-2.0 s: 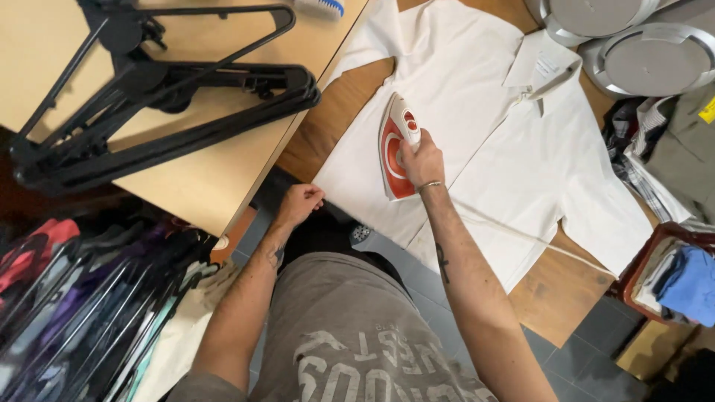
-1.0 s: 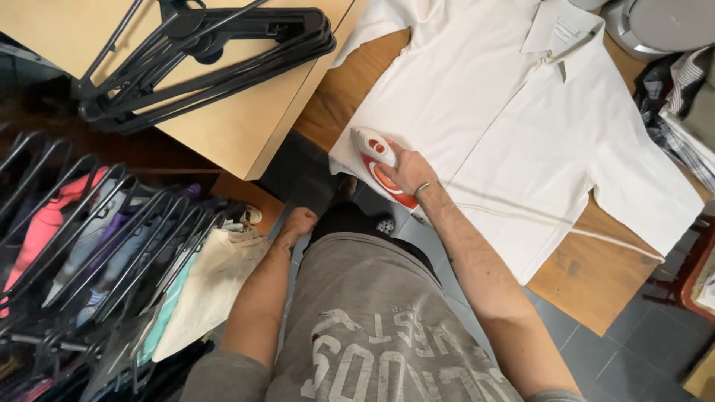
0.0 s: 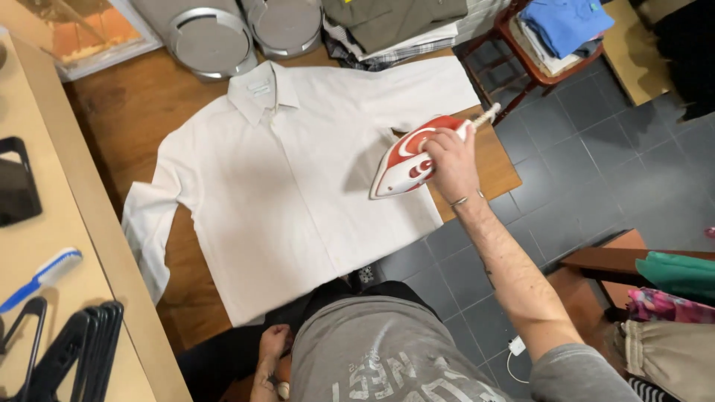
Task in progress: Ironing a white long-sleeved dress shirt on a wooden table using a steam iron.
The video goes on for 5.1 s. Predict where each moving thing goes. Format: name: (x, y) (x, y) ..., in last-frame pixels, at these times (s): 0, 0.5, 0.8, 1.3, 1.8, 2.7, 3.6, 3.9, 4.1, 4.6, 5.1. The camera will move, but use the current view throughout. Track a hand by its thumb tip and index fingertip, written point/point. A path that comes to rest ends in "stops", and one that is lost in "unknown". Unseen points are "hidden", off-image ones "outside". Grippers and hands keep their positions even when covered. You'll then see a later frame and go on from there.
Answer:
red and white steam iron: (418, 159) (489, 146) (485, 148) (496, 138) (496, 139) (488, 135) stops
white long-sleeved dress shirt: (299, 190) (299, 190) (299, 190) (299, 190) (299, 190) (299, 190) (312, 180) (316, 173) (321, 152) (343, 172) (362, 181)
left hand: (288, 326)/(292, 324) (283, 319)/(285, 325) (289, 312)/(292, 319) (328, 310)/(332, 309) (351, 309)/(353, 305) (331, 291)/(339, 288) (186, 180)/(154, 175) (238, 186)/(233, 181) (314, 209)/(311, 206) (280, 94)/(288, 86) (323, 124)/(334, 124)
right hand: (427, 154)/(424, 151) (506, 163)/(502, 151) (499, 160)/(496, 148) (498, 151)/(498, 130) (507, 144)/(499, 131) (406, 238)/(401, 237) (347, 210)/(353, 206) (286, 171)/(293, 166) (270, 174)/(281, 161) (336, 206)/(326, 192) (346, 208)/(343, 214)

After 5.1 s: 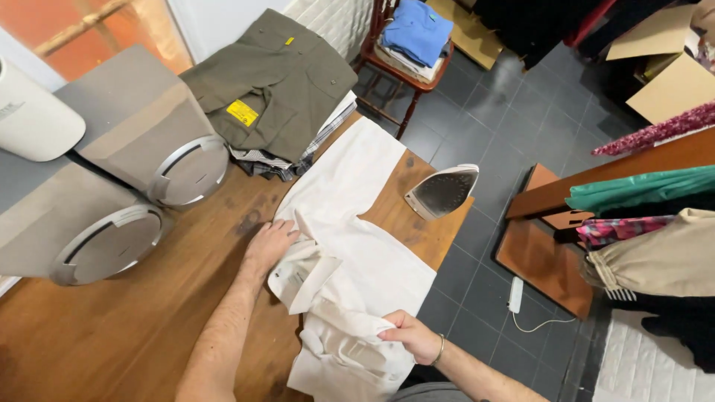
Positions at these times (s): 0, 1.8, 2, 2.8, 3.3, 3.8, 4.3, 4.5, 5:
white long-sleeved dress shirt: (355, 279) outside outside outside outside (331, 346) (291, 305) (290, 301) (265, 300)
left hand: (287, 245)/(296, 238) outside outside outside outside outside (103, 305)/(108, 310) (110, 294)/(112, 303) (315, 302)/(310, 295)

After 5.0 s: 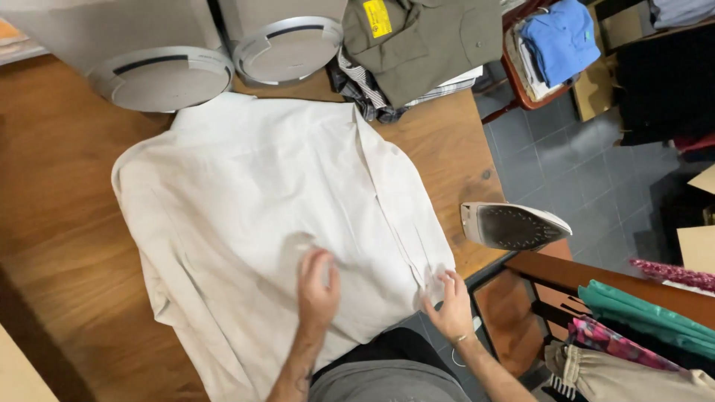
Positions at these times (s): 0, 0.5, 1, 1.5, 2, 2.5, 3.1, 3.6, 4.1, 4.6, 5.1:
white long-sleeved dress shirt: (285, 234) (286, 240) (291, 250) (292, 243) (288, 242) (302, 239) (340, 246) (318, 247) (287, 252) (269, 262) (278, 228)
left hand: (330, 264)/(330, 255) (370, 310)/(374, 289) (369, 311)/(373, 290) (395, 300)/(385, 283) (415, 278)/(409, 274) (429, 286)/(423, 287) (440, 283)/(440, 303) (294, 362)/(290, 356) (181, 317)/(167, 314) (71, 308)/(76, 309) (131, 308)/(98, 316)
right hand: (423, 294)/(438, 273) (429, 308)/(428, 285) (475, 277)/(477, 266) (579, 104)/(581, 104) (543, 103)/(543, 108) (536, 88)/(534, 82) (505, 206)/(501, 208) (508, 278)/(508, 280) (413, 290)/(413, 287) (402, 289)/(406, 288) (413, 284)/(426, 279)

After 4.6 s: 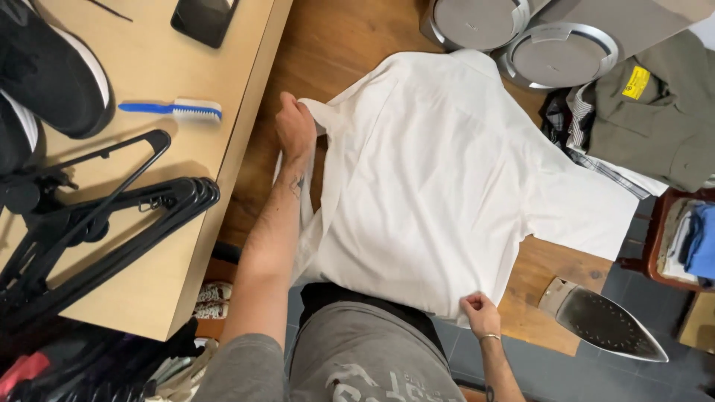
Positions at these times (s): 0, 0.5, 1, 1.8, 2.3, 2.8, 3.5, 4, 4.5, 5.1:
white long-sleeved dress shirt: (422, 184) (418, 178) (425, 175) (439, 203) (435, 211) (436, 198) (436, 198) (440, 181) (448, 165) (454, 161)
left hand: (296, 104)/(297, 107) (315, 136)/(293, 124) (285, 244)/(282, 241) (285, 258)/(282, 247) (279, 269)/(276, 265) (313, 291)/(294, 294) (407, 99)/(412, 88) (435, 89)/(452, 79) (437, 89)/(432, 77) (448, 81)/(454, 58)
right hand: (462, 302)/(465, 305) (474, 307)/(485, 314) (479, 313)/(484, 318) (478, 333)/(482, 330) (474, 344)/(479, 339) (457, 353)/(457, 354) (507, 180)/(503, 173) (486, 103)/(482, 88) (490, 98)/(494, 93) (498, 98)/(504, 84)

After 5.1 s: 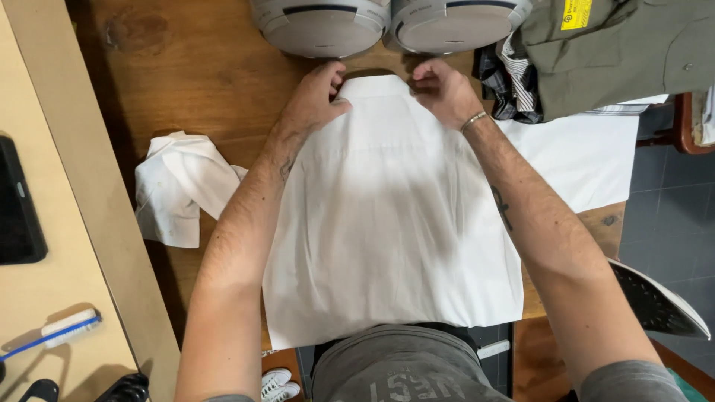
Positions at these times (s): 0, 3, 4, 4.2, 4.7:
red and white steam iron: (654, 301) (654, 301) (623, 304) (642, 333) (486, 238)
left hand: (350, 105)/(345, 72) (483, 305)/(488, 291) (509, 221)/(500, 218) (453, 187)/(452, 181) (428, 161)/(439, 133)
right hand: (418, 97)/(416, 79) outside (617, 312)/(632, 295) (626, 340)/(646, 322) (478, 234)/(501, 220)

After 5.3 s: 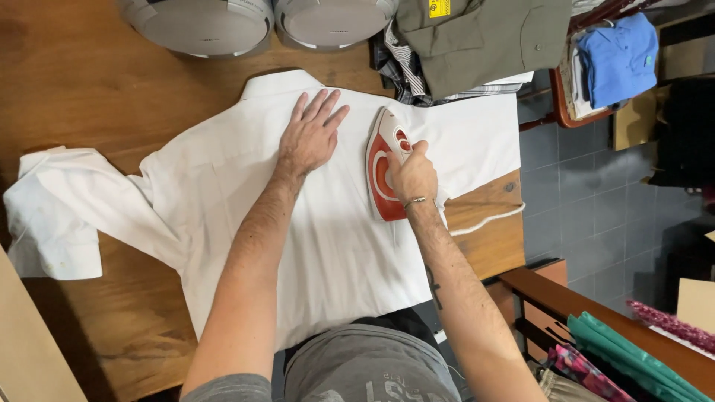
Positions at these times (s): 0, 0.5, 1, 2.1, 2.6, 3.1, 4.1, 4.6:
red and white steam iron: (390, 164) (398, 157) (393, 233) (442, 255) (434, 248) (382, 238) (449, 253) (409, 277)
left hand: (337, 131)/(349, 107) (347, 147)/(348, 103) (366, 136)/(375, 125) (401, 168)/(413, 135) (354, 168)/(359, 153) (325, 198)/(322, 170) (332, 196)/(314, 165) (327, 247)/(327, 225)
right hand: (388, 157)/(410, 153) (395, 150)/(417, 148) (390, 229)/(406, 205) (440, 256)/(458, 236) (425, 252)/(440, 227) (376, 237)/(393, 215) (447, 249)/(462, 232) (405, 288)/(395, 258)

